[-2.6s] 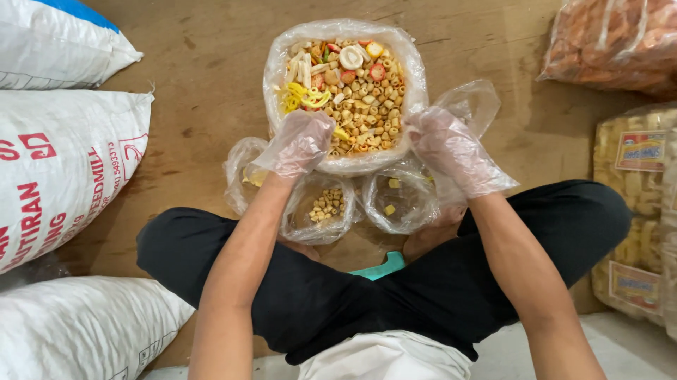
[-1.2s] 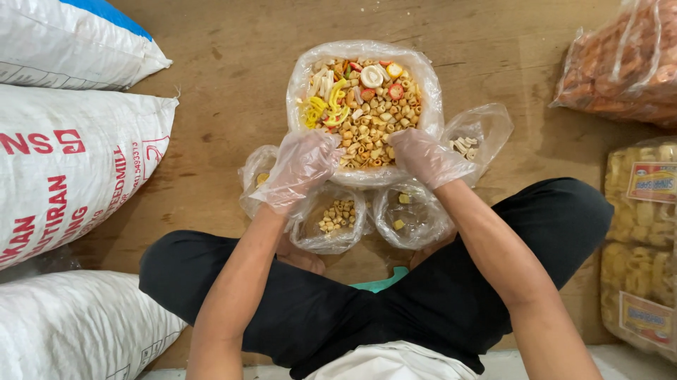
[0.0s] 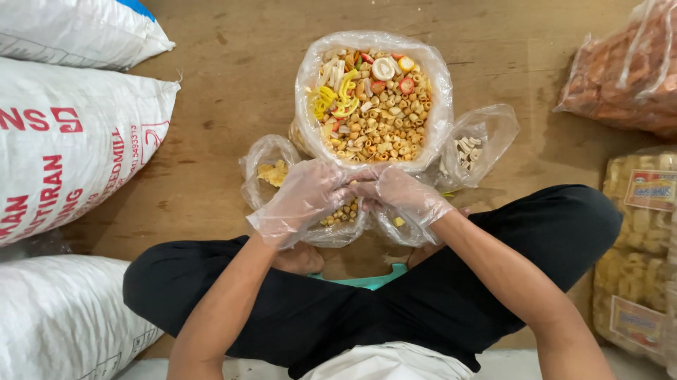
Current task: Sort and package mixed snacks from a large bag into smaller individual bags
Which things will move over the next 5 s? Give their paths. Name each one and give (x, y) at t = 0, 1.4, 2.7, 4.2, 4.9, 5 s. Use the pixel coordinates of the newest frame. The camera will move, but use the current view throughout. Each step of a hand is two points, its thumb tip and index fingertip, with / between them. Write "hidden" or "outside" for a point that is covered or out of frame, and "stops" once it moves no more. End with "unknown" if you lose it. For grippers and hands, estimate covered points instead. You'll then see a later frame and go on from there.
left hand: (352, 192)/(340, 189) (373, 189)/(361, 185) (351, 181)/(339, 189) (354, 172)/(344, 176) (367, 168)/(354, 178) (366, 170)/(355, 177)
right hand: (354, 190)/(346, 185) (373, 158)/(354, 167) (395, 150)/(393, 145) (393, 143)/(395, 147) (368, 169)/(362, 164) (368, 172)/(361, 168)

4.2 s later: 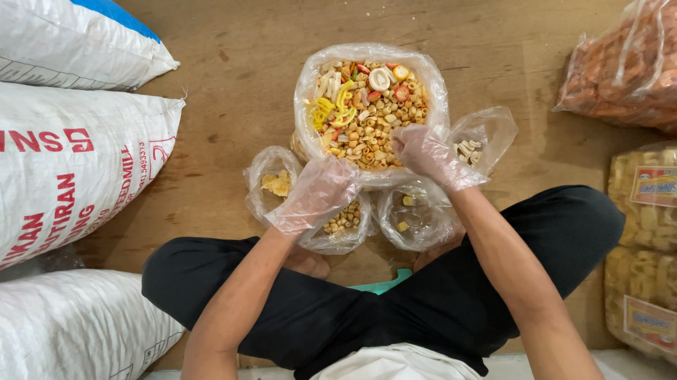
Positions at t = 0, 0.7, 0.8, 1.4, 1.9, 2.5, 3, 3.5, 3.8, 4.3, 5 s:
left hand: (354, 180)/(345, 185) (365, 176)/(353, 187) (364, 178)/(354, 186) (354, 195)/(346, 190) (361, 199)/(358, 192) (352, 207)/(351, 195) (372, 196)/(366, 185) (376, 193)/(375, 189) (372, 194)/(373, 189) (360, 186)/(363, 179) (359, 190)/(363, 174)
right hand: (392, 150)/(394, 154) (367, 177)/(361, 173) (367, 180)/(360, 177) (371, 179)/(361, 169) (364, 191)/(352, 169) (368, 184)/(356, 165) (364, 197)/(354, 168) (367, 198)/(354, 172) (371, 198)/(358, 174) (390, 163)/(384, 143) (393, 163)/(385, 153)

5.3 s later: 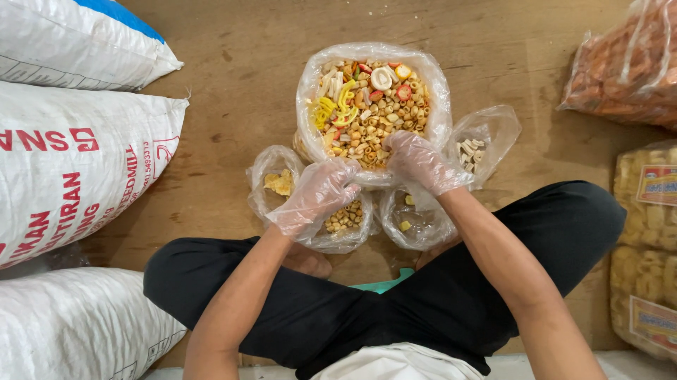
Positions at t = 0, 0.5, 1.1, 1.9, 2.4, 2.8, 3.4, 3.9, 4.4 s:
round white cracker: (382, 78) (382, 78) (382, 78) (382, 78) (382, 78) (382, 78) (377, 78) (369, 133) (364, 144)
left hand: (360, 188)/(365, 173) (368, 173)/(369, 163) (361, 198)/(362, 196) (351, 189)/(347, 187) (345, 184)/(346, 178) (345, 181)/(346, 178) (349, 179)/(348, 170) (347, 173)/(347, 178) (351, 172)/(353, 149)
right hand: (396, 159)/(385, 148) (382, 165)/(373, 149) (369, 192)/(360, 173) (405, 136)/(391, 133) (404, 122)/(402, 77) (393, 134)/(382, 117) (364, 88)/(376, 59) (372, 149)/(368, 129) (401, 146)/(381, 133)

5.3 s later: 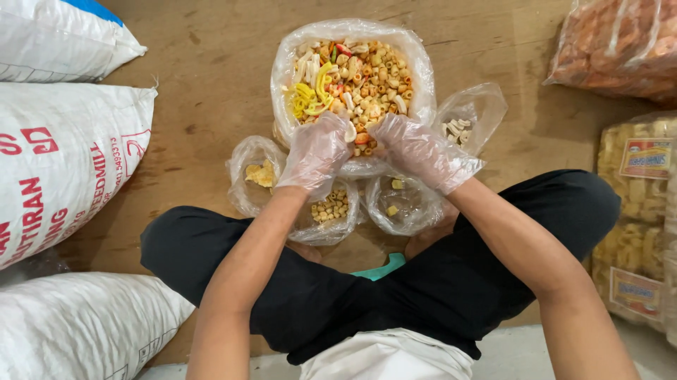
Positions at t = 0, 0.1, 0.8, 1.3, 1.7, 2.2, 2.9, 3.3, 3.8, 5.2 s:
round white cracker: (348, 131) (347, 131) (351, 131) (380, 145) (391, 154) (500, 113) hidden hidden hidden hidden
left hand: (354, 147)/(337, 139) (353, 153)/(338, 136) (366, 147)/(343, 127) (388, 157)/(375, 141) (385, 160)/(382, 145) (336, 168)/(333, 161) (328, 148)/(320, 117) (349, 139)/(349, 118) (302, 141)/(304, 136) (367, 156)/(365, 134)
right hand: (378, 158)/(379, 138) (384, 156)/(378, 139) (467, 123)/(460, 105) (393, 147)/(390, 135) (384, 154)/(387, 141) (497, 115)/(488, 103) (426, 116)/(418, 107) (377, 121)/(376, 113) (381, 140)/(371, 124) (372, 139)/(377, 127)

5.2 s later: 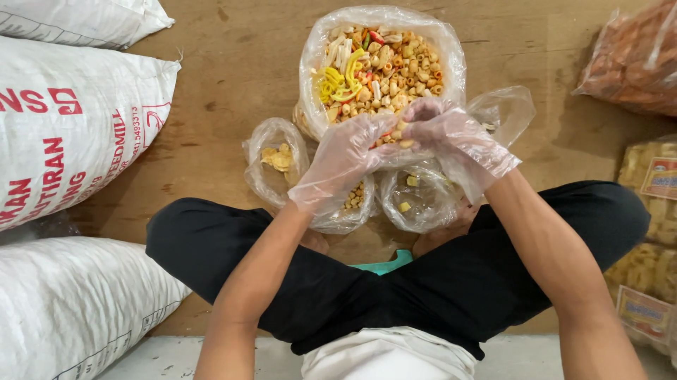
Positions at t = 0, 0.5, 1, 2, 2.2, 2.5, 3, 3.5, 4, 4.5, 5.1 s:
left hand: (393, 147)/(393, 125) (367, 179)/(372, 182) (385, 181)/(378, 177) (348, 190)/(337, 189) (353, 187)/(348, 188) (359, 168)/(347, 171) (361, 164)/(338, 174) (366, 163)/(342, 175) (373, 160)/(355, 168) (370, 154)/(359, 165) (392, 152)/(390, 147)
right hand: (397, 132)/(404, 120) (368, 173)/(372, 162) (370, 167)/(371, 162) (358, 183)/(353, 182) (373, 162)/(367, 158) (395, 134)/(391, 121) (388, 142)/(390, 132) (393, 140)/(390, 130) (393, 136)/(392, 127) (396, 131)/(396, 112) (388, 147)/(385, 135)

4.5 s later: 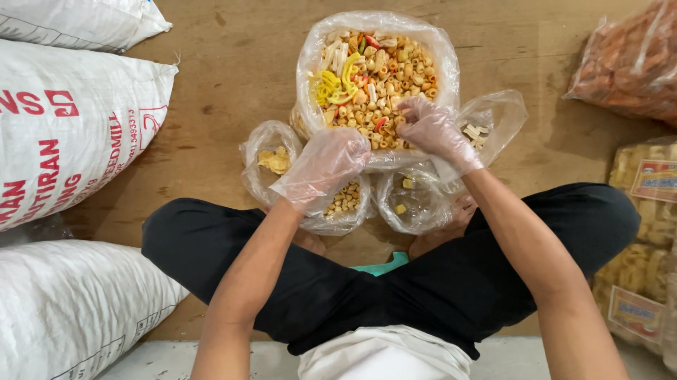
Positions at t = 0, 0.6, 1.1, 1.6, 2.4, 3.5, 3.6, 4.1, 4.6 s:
red-orange snack slice: (381, 123) (381, 123) (381, 123) (381, 123) (381, 123) (381, 123) (381, 123) (384, 118) (452, 100)
left hand: (366, 156)/(356, 166) (388, 153)/(386, 149) (357, 181)/(347, 169) (379, 164)/(362, 161) (359, 176)/(356, 174) (328, 189)/(323, 194) (330, 186)/(326, 189) (356, 154)/(352, 158) (353, 142)/(363, 153)
right hand: (391, 133)/(391, 115) (384, 149)/(381, 137) (368, 176)/(360, 165) (385, 169)/(373, 160) (384, 128)/(374, 133) (405, 112)/(400, 91) (396, 127)/(376, 116) (387, 121)/(380, 120) (447, 108)/(445, 92)

